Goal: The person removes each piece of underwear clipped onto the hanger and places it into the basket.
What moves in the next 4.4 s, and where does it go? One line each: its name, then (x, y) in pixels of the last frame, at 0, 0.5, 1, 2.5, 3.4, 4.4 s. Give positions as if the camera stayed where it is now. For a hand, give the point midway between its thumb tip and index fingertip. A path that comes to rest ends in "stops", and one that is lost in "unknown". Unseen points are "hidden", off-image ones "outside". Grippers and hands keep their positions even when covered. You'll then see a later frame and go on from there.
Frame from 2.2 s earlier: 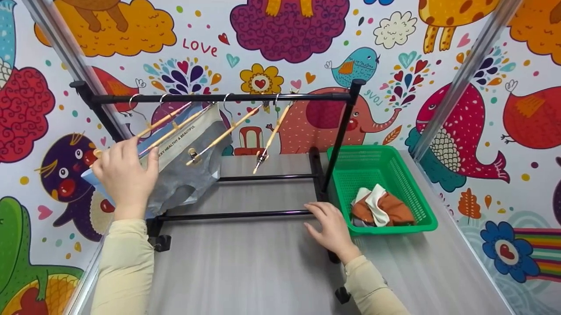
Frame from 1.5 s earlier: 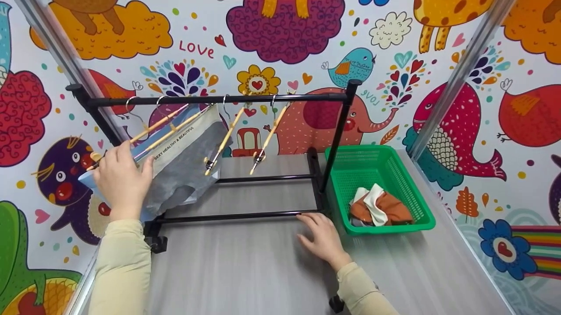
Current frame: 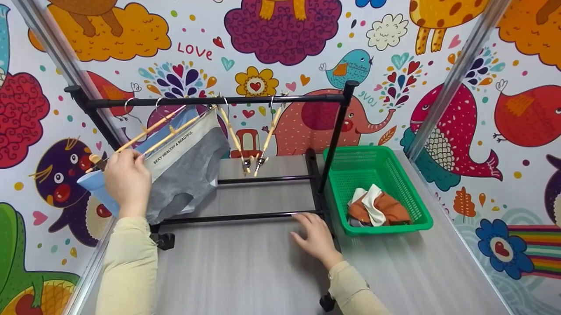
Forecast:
gray underwear with white waistband: (184, 168) (182, 164) (185, 177) (248, 216) (264, 227) (277, 219)
wooden clip hanger: (174, 134) (168, 130) (171, 147) (245, 214) (265, 223) (275, 206)
left hand: (138, 160) (134, 160) (136, 179) (210, 229) (230, 235) (237, 215)
right hand: (292, 228) (288, 226) (285, 217) (297, 211) (310, 218) (327, 203)

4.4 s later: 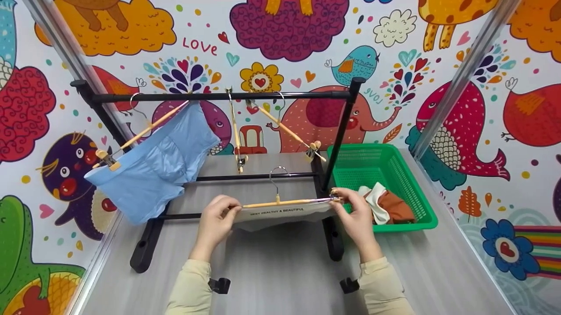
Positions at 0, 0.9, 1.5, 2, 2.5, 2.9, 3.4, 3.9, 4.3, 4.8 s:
wooden clip hanger: (279, 203) (281, 217) (283, 218) (283, 217) (282, 211) (282, 206) (283, 204) (284, 204) (285, 204) (289, 208)
left hand: (241, 211) (247, 224) (249, 225) (250, 225) (249, 219) (248, 213) (249, 212) (250, 212) (252, 212) (256, 214)
right hand: (331, 201) (329, 216) (330, 217) (331, 216) (330, 209) (328, 201) (328, 199) (330, 199) (332, 200) (325, 200)

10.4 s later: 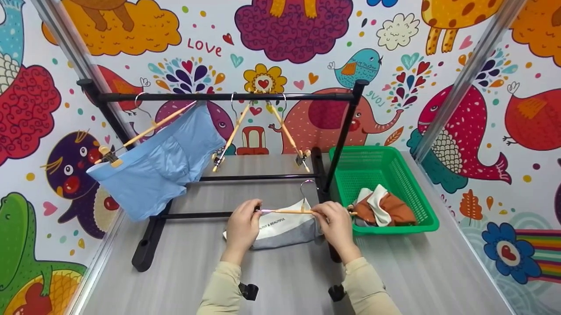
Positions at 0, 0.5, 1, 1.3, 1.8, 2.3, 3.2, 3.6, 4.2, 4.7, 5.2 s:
wooden clip hanger: (303, 212) (302, 213) (302, 213) (302, 214) (298, 215) (296, 218) (294, 217) (290, 216) (278, 213) (263, 212) (259, 215)
left hand: (261, 211) (261, 211) (262, 211) (267, 211) (280, 216) (282, 220) (278, 222) (274, 222) (261, 221) (247, 221) (243, 227)
right hand: (312, 215) (311, 216) (311, 217) (311, 218) (308, 219) (306, 220) (303, 220) (300, 220) (298, 220) (298, 223) (295, 229)

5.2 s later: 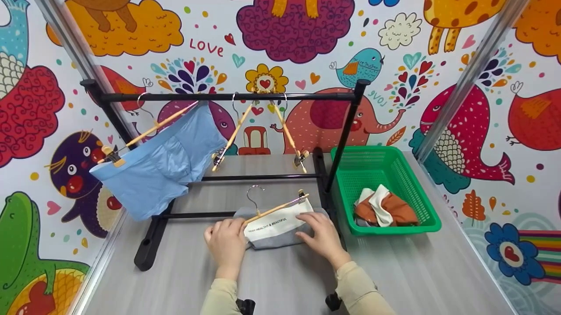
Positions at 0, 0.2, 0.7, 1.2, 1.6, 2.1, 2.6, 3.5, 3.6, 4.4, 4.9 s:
wooden clip hanger: (260, 215) (257, 218) (253, 223) (252, 226) stops
left hand: (244, 227) (242, 229) (239, 237) (239, 239) stops
right hand: (296, 229) (296, 231) (293, 234) (288, 235) (286, 235) (288, 235) (291, 238) (293, 245) (293, 245) (294, 244) (297, 242)

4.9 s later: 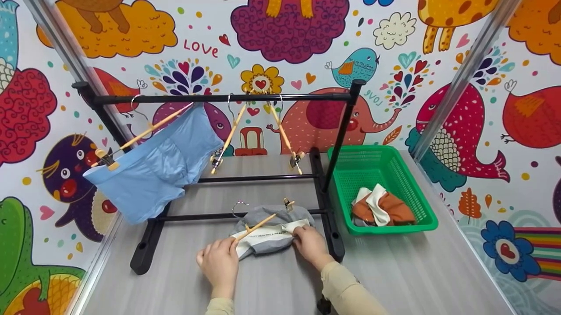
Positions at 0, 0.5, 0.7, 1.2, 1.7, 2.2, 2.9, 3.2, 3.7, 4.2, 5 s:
gray underwear with white waistband: (273, 232) (276, 232) (279, 231) (294, 226) (317, 210) (349, 191) (385, 183) (387, 188) (378, 200) (372, 203) (370, 202)
wooden clip hanger: (249, 230) (247, 231) (247, 231) (246, 232) (244, 232) (240, 232) (231, 232) (228, 232) (222, 228) (214, 221) (202, 210)
left hand: (235, 244) (233, 246) (233, 246) (233, 247) (231, 246) (226, 247) (216, 247) (215, 247) (207, 245) (200, 237) (187, 226)
right hand: (295, 242) (302, 236) (305, 232) (316, 218) (336, 204) (371, 190) (408, 180) (409, 187) (398, 196) (385, 204) (376, 211)

